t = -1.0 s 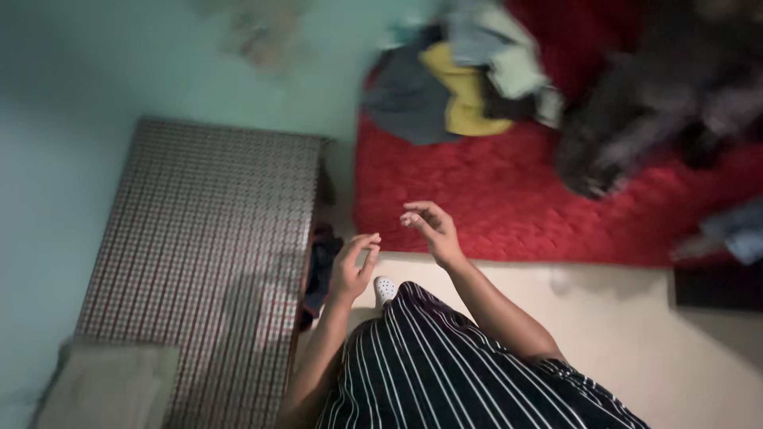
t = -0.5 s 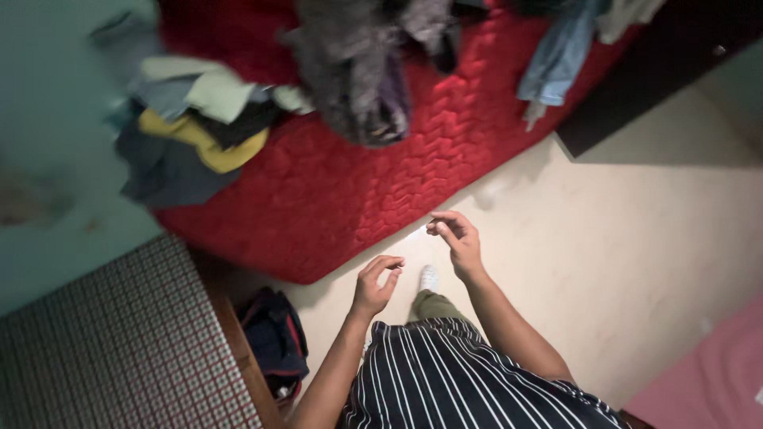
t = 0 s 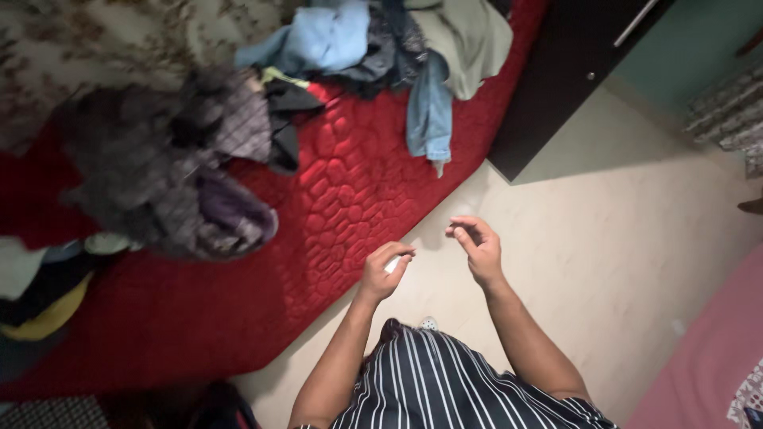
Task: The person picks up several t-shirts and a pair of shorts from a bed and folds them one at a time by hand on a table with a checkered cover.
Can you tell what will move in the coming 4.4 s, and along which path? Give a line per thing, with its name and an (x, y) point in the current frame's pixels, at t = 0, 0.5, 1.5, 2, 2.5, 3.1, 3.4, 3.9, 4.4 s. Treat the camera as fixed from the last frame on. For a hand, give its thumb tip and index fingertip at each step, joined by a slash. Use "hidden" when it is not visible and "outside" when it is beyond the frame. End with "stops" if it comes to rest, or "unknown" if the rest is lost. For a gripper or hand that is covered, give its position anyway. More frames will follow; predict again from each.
pale green and black printed t-shirt: (467, 38) (467, 38) outside outside outside outside outside outside (474, 75)
small dark blue patterned garment: (405, 42) (405, 42) (405, 42) (405, 42) outside outside (484, 170) stops
left hand: (406, 257)/(409, 249) (457, 107)/(461, 100) outside outside (486, 2)/outside outside outside outside (390, 127)/(393, 126)
right hand: (454, 231)/(450, 222) (470, 114)/(471, 97) outside outside outside outside outside outside (545, 5)/(525, 0)

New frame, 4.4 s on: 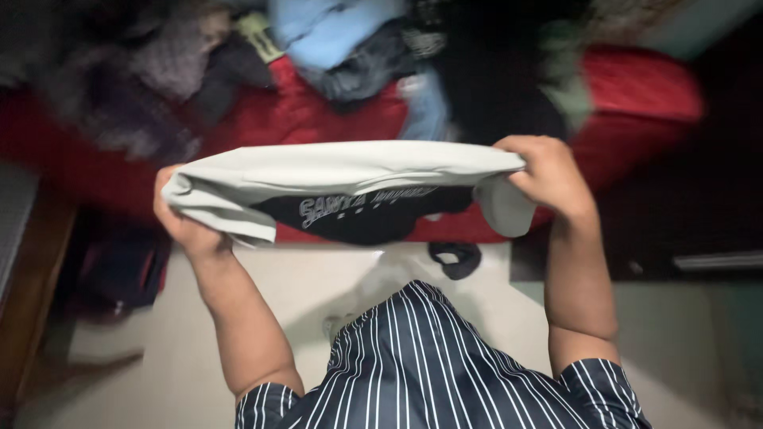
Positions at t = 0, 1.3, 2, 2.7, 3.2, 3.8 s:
pale green and black printed t-shirt: (358, 185) outside outside outside outside outside
left hand: (191, 176)/(198, 178) outside outside outside outside outside
right hand: (512, 170)/(493, 148) outside outside outside/(8, 183) outside (8, 163)/(14, 154)

